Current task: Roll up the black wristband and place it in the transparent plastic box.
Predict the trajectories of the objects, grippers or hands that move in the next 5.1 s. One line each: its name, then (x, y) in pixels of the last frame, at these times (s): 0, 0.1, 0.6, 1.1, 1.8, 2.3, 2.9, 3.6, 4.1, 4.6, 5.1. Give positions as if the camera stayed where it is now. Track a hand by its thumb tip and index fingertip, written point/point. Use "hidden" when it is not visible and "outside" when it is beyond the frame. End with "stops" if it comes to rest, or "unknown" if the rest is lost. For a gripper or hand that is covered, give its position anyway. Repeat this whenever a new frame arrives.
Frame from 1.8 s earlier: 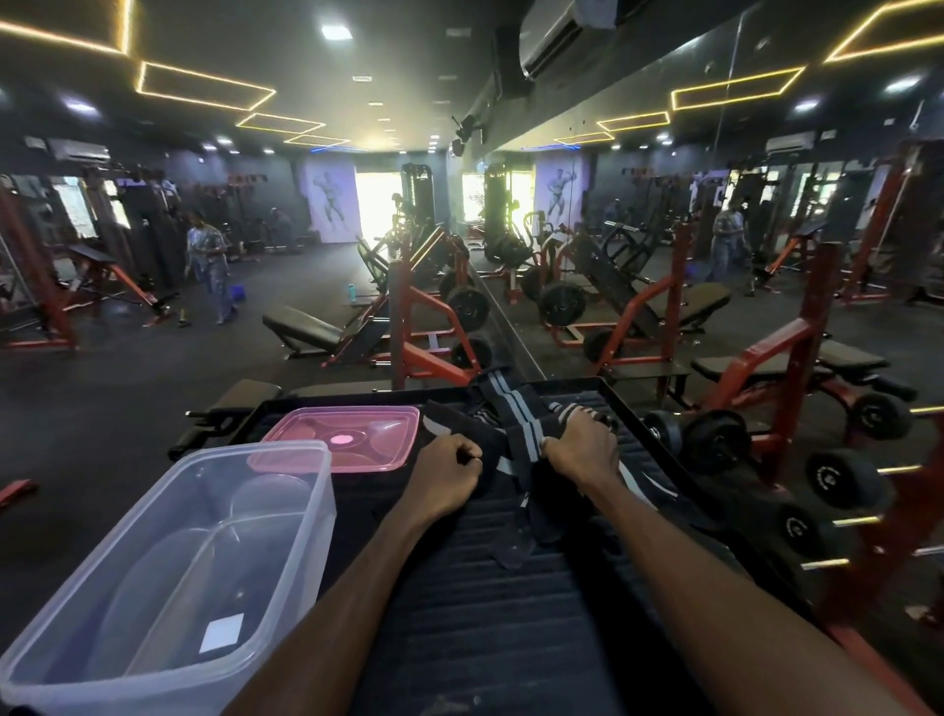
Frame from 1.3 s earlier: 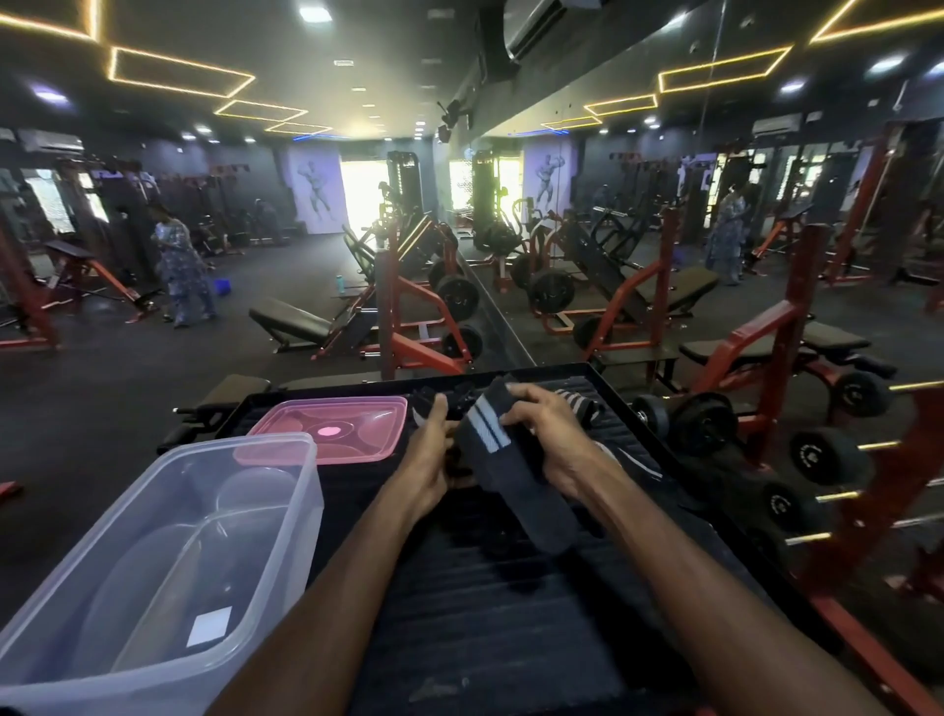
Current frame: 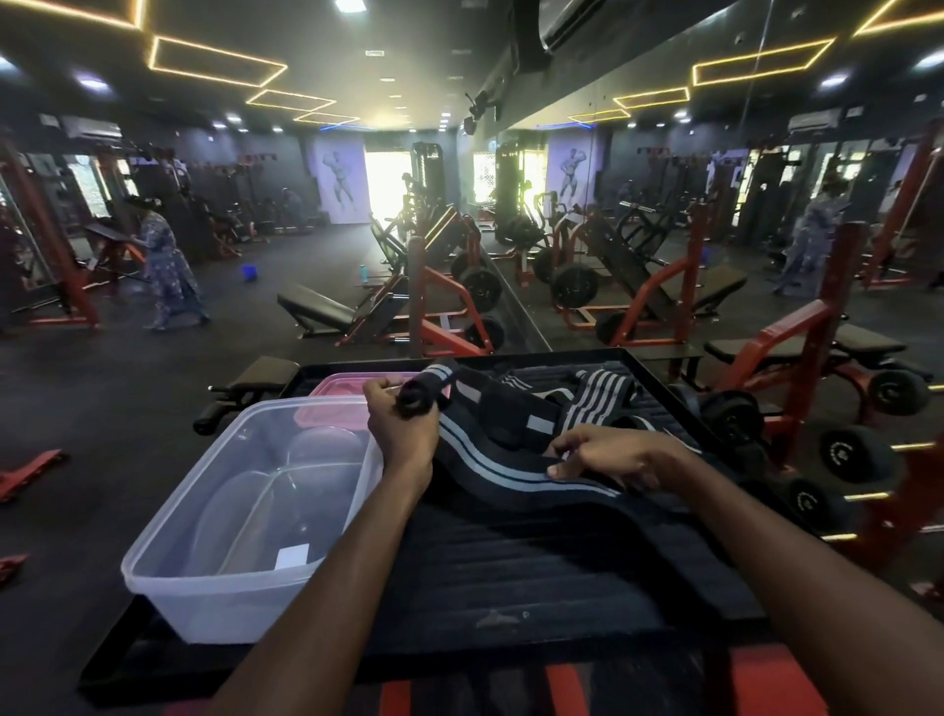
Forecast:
black wristband with two grey stripes: (494, 472) (506, 499) (538, 538) stops
black wristband with two grey stripes: hidden hidden hidden hidden hidden hidden hidden hidden (509, 418) (507, 399) (526, 378)
black wristband with four white stripes: (593, 402) (593, 402) (593, 402) (593, 413) (622, 388) (593, 362) (607, 369) (665, 398) stops
black wristband with one grey stripe: (510, 415) (510, 415) (510, 415) (543, 412) (628, 416) (628, 416) (628, 416) (568, 403) (583, 318) (573, 384) hidden
left hand: (426, 396)/(400, 382) (427, 404)/(393, 369) (456, 482)/(447, 476) (537, 428)/(521, 432) (577, 413)/(562, 405) (549, 374)/(564, 358) (501, 380)/(498, 365) (489, 374)/(486, 383) (499, 394)/(491, 392) (530, 410)/(494, 393) (537, 368)/(503, 374)
right hand: (548, 480)/(547, 484) (559, 490)/(560, 495) (593, 527)/(606, 522) (603, 406)/(628, 409) (626, 449)/(627, 442) (594, 374)/(588, 396) (635, 401)/(609, 382) (524, 432)/(525, 398) (566, 335)/(571, 329) (571, 391)/(566, 381) (536, 385)/(544, 376)

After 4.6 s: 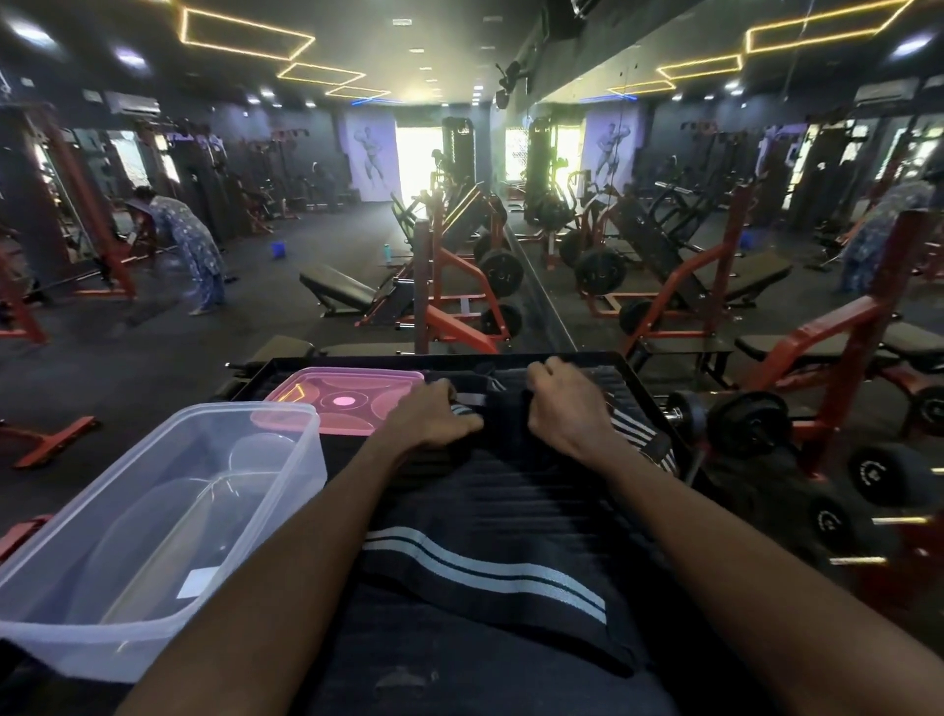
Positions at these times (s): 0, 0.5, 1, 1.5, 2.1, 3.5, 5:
black wristband with two grey stripes: (465, 412) (483, 392) (466, 381) (479, 377) (506, 350) (413, 435) (476, 326)
black wristband with one grey stripe: (509, 413) hidden hidden hidden (532, 427) stops
left hand: (485, 427)/(455, 403) (486, 384)/(453, 386) (435, 316)/(446, 348) (468, 401)/(448, 391) (437, 359)/(444, 346) (369, 420)/(382, 416) (436, 344)/(441, 344)
right hand: (537, 406)/(533, 395) (498, 398)/(510, 387) (479, 393)/(487, 409) (516, 338)/(503, 348) (584, 303)/(574, 303) (411, 455)/(422, 419) (555, 289)/(567, 250)

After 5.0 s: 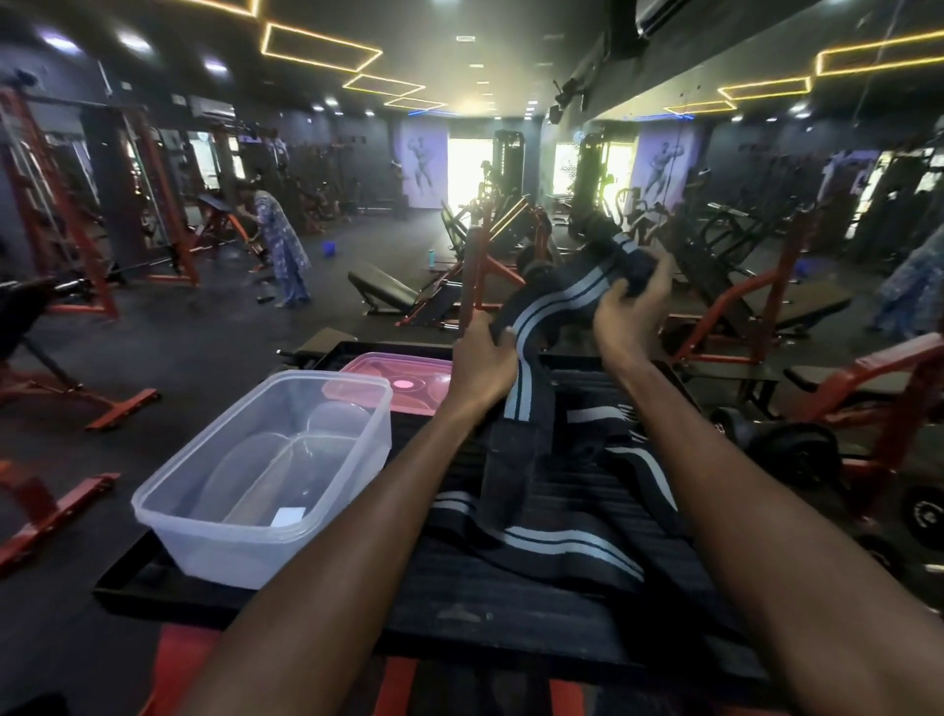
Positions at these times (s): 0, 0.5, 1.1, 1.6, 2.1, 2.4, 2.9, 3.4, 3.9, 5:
black wristband with two grey stripes: (543, 317) (519, 461) (499, 483) (499, 479) (499, 486) (498, 487) (498, 483) (500, 477) (500, 475) (522, 471)
left hand: (507, 330)/(510, 331) (506, 430)/(516, 456) (507, 375)/(504, 386) (508, 382)/(509, 392) (508, 395)/(509, 393) (505, 402)/(506, 393) (510, 394)/(513, 388) (509, 389)/(513, 388) (498, 390)/(509, 394) (509, 384)/(511, 393)
right hand: (617, 290)/(631, 255) (542, 379)/(526, 363) (509, 400)/(501, 390) (531, 391)/(530, 390) (517, 400)/(517, 397) (517, 398)/(515, 396) (519, 394)/(518, 389) (518, 396)/(517, 386) (526, 393)/(512, 389) (528, 396)/(519, 386)

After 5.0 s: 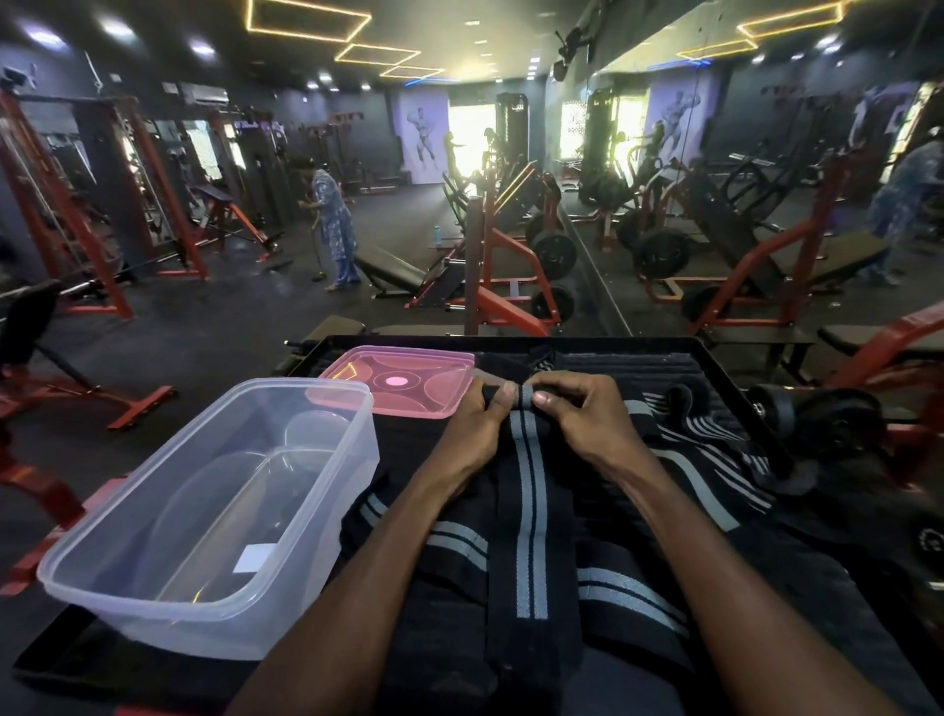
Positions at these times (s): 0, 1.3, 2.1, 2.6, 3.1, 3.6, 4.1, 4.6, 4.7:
black wristband with two grey stripes: (531, 487) (522, 479) (524, 476) (544, 481) (528, 473) (508, 464) (505, 458) (507, 454) (517, 450)
left hand: (510, 382)/(514, 392) (509, 374)/(509, 382) (487, 370)/(521, 373) (502, 391)/(526, 380) (518, 403)/(523, 376) (506, 398)/(515, 392) (500, 388)/(510, 399) (504, 392)/(511, 389) (512, 400)/(515, 388)
right hand: (534, 396)/(522, 384) (569, 373)/(558, 381) (539, 395)/(527, 373) (541, 401)/(525, 383) (542, 397)/(536, 390) (544, 396)/(530, 390) (545, 402)/(527, 386) (537, 400)/(522, 397) (535, 406)/(527, 398)

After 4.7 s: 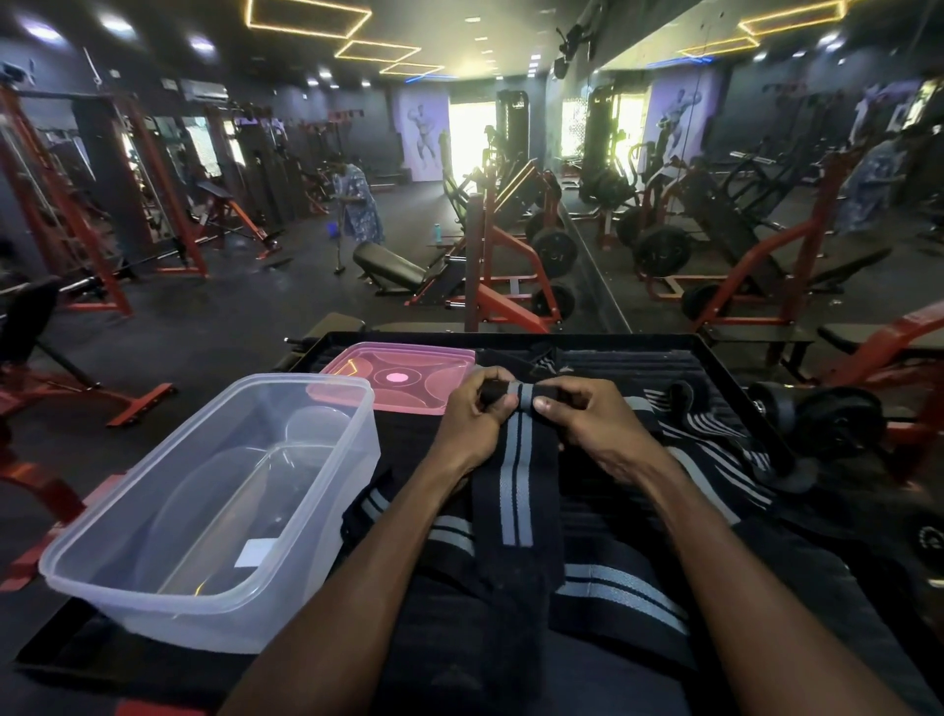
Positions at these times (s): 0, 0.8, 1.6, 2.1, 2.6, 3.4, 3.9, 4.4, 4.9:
black wristband with two grey stripes: (518, 446) (529, 431) (534, 416) (528, 408) (527, 406) (524, 406) (505, 405) (476, 420) (456, 424)
left hand: (512, 396)/(516, 385) (520, 395)/(522, 391) (528, 406)/(527, 388) (533, 426)/(528, 393) (522, 424)/(525, 394) (526, 425)/(525, 400) (509, 430)/(511, 393) (483, 451)/(473, 399) (472, 469)/(439, 420)
right hand: (535, 402)/(528, 394) (537, 413)/(532, 382) (537, 401)/(535, 386) (530, 414)/(527, 392) (530, 427)/(525, 396) (531, 432)/(526, 399) (510, 415)/(507, 411) (484, 433)/(490, 418) (439, 454)/(460, 406)

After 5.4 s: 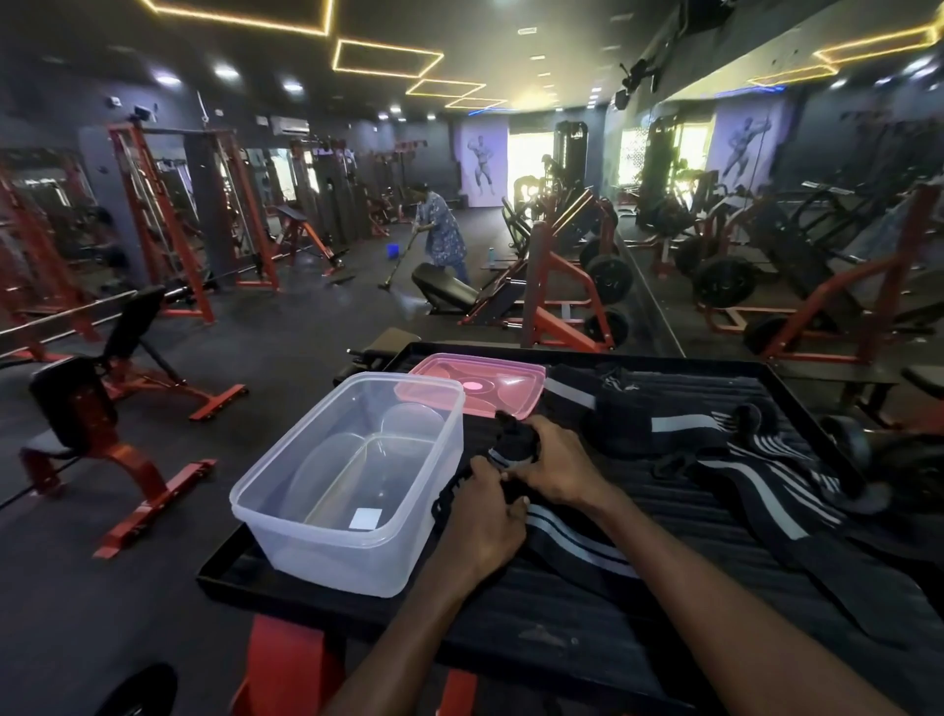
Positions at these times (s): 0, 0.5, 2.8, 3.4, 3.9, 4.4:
black wristband with two grey stripes: (561, 539) (565, 544) (599, 539) (610, 560) (622, 563) (649, 557)
left hand: (525, 491)/(504, 476) (514, 497)/(504, 483) (582, 451)/(585, 455) (592, 421)/(594, 425) (602, 430)/(598, 431) (610, 432)/(602, 428)
right hand: (504, 476)/(515, 433) (509, 435)/(527, 432) (638, 478)/(655, 493) (600, 429)/(595, 433) (605, 442)/(607, 436) (607, 444)/(612, 429)

